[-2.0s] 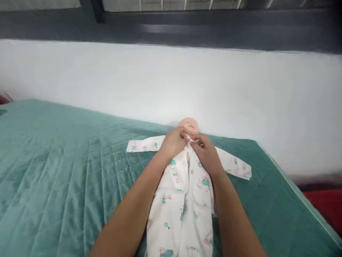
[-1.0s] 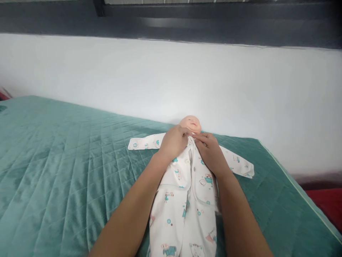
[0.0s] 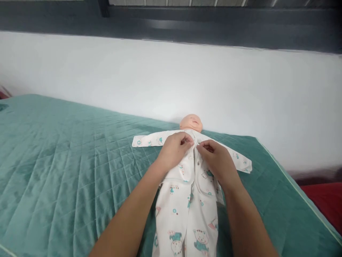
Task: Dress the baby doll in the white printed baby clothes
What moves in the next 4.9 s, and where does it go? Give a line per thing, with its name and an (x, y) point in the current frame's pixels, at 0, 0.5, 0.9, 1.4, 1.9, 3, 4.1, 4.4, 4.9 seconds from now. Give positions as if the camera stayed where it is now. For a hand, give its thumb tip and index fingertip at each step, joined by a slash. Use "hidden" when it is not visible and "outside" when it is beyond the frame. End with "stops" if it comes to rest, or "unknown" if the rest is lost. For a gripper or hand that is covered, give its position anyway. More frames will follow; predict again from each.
left hand: (191, 143)/(192, 146) (194, 146)/(194, 147) (192, 148)/(191, 146) (192, 147)/(191, 141) (194, 148)/(190, 140) (191, 168)/(194, 170) (196, 167)/(194, 168) (196, 167)/(191, 168) (196, 167)/(193, 170)
right hand: (198, 147)/(198, 151) (195, 148)/(194, 147) (192, 152)/(194, 147) (192, 152)/(192, 146) (192, 153)/(192, 143) (196, 171)/(198, 175) (199, 164)/(197, 171) (200, 163)/(197, 171) (198, 162)/(191, 163)

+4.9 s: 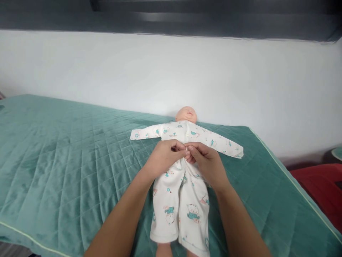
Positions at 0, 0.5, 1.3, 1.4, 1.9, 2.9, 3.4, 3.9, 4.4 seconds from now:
white printed baby shirt: (186, 139) (186, 140) (186, 140) (186, 140) (186, 142) (186, 147) (185, 149) stops
left hand: (188, 152)/(186, 155) (183, 149)/(186, 154) (185, 149)/(185, 150) (185, 152)/(185, 150) (175, 142)/(177, 143) (158, 178)/(164, 167) (153, 179)/(154, 180) (155, 177)/(157, 175) (157, 174)/(157, 175)
right hand: (190, 148)/(184, 149) (190, 148)/(185, 150) (190, 147)/(185, 149) (191, 147)/(186, 149) (194, 146)/(189, 144) (179, 170)/(168, 170) (179, 171)/(172, 171) (185, 182)/(178, 183) (196, 179)/(189, 173)

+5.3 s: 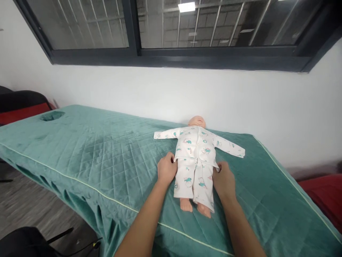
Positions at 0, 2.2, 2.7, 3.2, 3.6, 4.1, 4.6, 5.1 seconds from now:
white printed baby pants: (194, 181) (194, 181) (194, 181) (195, 173) (195, 177) (197, 177) (199, 179) (202, 179)
right hand: (215, 168)/(215, 167) (245, 159)/(243, 152) (211, 191)/(209, 175) (196, 194)/(193, 191) (202, 202)/(199, 201) (202, 202)/(197, 200) (219, 209)/(220, 195) (210, 204)/(213, 211)

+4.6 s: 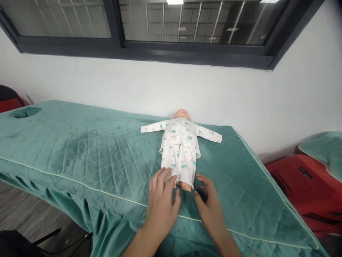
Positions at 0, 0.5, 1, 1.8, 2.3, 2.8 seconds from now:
left hand: (173, 189)/(177, 178) (178, 181)/(180, 181) (182, 190)/(190, 184) (174, 190)/(177, 178) (153, 206)/(156, 196) (152, 242)/(161, 234)
right hand: (196, 189)/(197, 177) (188, 186)/(192, 191) (192, 193)/(192, 198) (190, 195)/(189, 195) (186, 194)/(186, 183) (170, 185)/(170, 176)

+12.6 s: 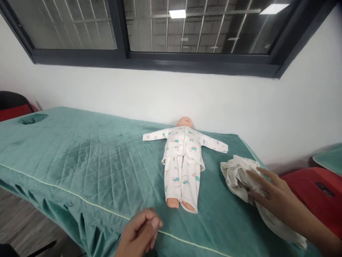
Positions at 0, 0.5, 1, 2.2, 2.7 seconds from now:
left hand: (157, 215)/(159, 231) (182, 128)/(184, 129) (183, 128)/(187, 127) (184, 129)/(187, 131) (189, 133)/(186, 134)
right hand: (249, 191)/(245, 172) (188, 129)/(189, 127) (185, 127)/(181, 128) (189, 127)/(185, 126) (187, 126)/(184, 131)

